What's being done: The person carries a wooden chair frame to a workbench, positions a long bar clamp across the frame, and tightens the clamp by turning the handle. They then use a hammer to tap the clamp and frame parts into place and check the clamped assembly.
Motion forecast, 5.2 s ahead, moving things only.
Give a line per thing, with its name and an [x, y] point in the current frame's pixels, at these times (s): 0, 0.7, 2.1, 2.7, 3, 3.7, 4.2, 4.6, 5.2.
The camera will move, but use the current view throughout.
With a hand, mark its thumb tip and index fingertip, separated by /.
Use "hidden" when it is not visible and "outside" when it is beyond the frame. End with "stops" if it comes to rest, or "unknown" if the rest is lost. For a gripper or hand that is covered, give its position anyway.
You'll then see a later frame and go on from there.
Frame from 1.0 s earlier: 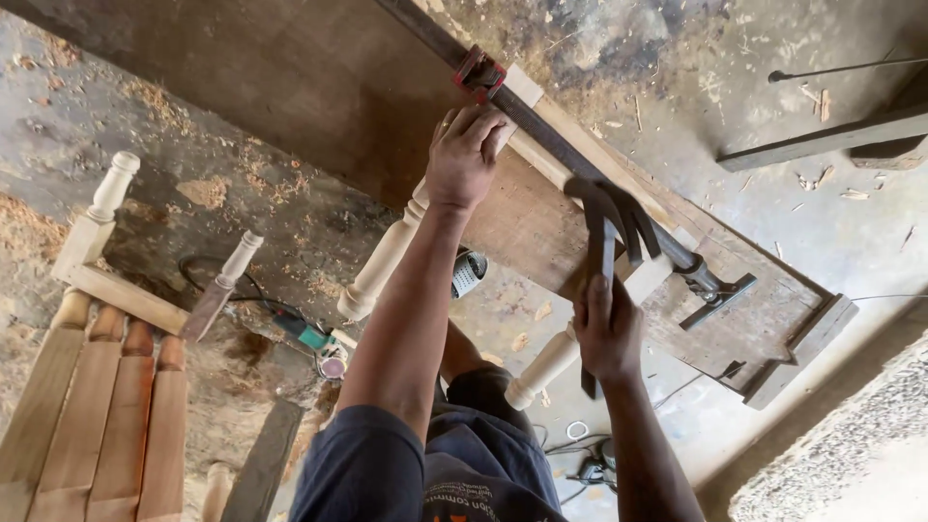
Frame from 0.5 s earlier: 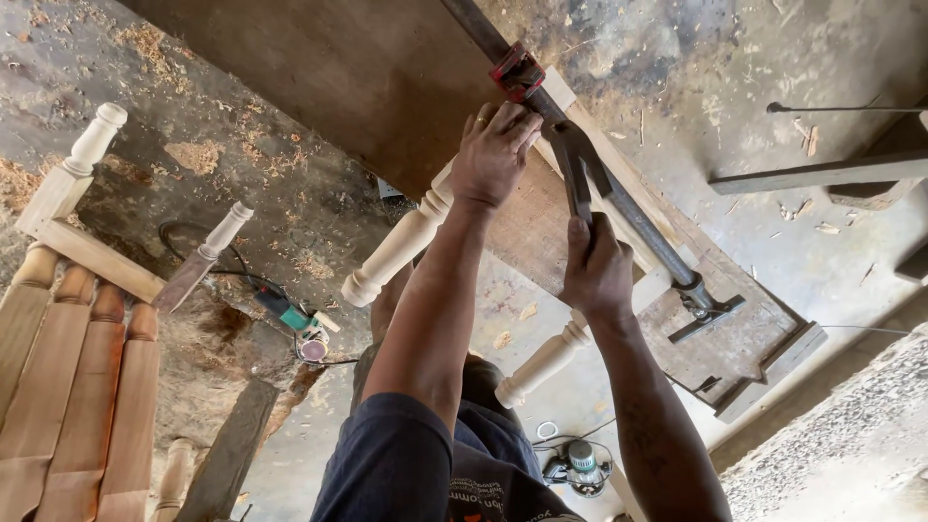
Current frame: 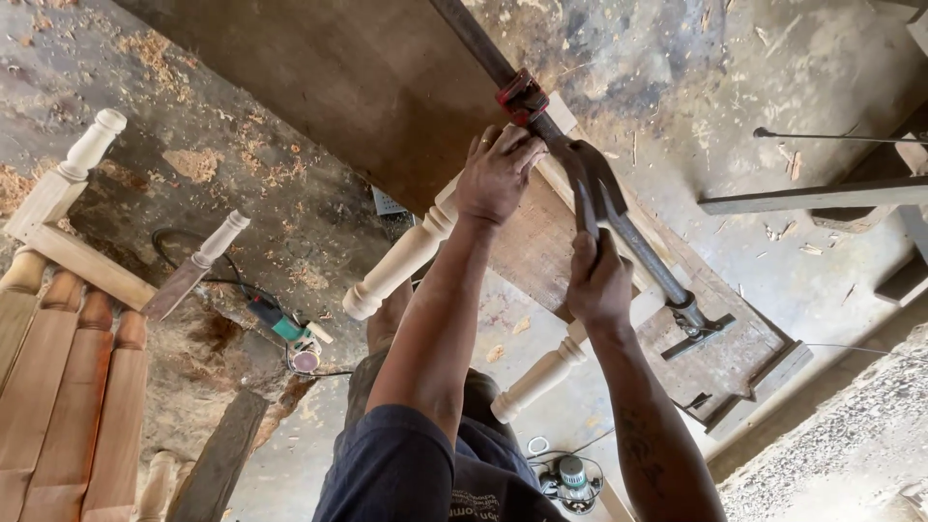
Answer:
dark metal claw hammer: [586, 210] [652, 255] [568, 212] [604, 230] [566, 203] [637, 251] [624, 237] [625, 307] [635, 371]
left hand: [534, 155]/[541, 141] [506, 147]/[511, 129] [509, 149]/[513, 131] [508, 145]/[512, 131] [503, 141]/[511, 131] [505, 137]/[512, 129] [505, 136]/[514, 131] [509, 135]/[512, 126] [539, 124]/[513, 122]
right hand: [586, 235]/[577, 251] [603, 253]/[591, 265] [580, 238]/[568, 256] [589, 249]/[580, 274] [572, 227]/[569, 253] [595, 243]/[581, 259] [599, 252]/[589, 242] [611, 336]/[615, 341] [630, 383]/[643, 393]

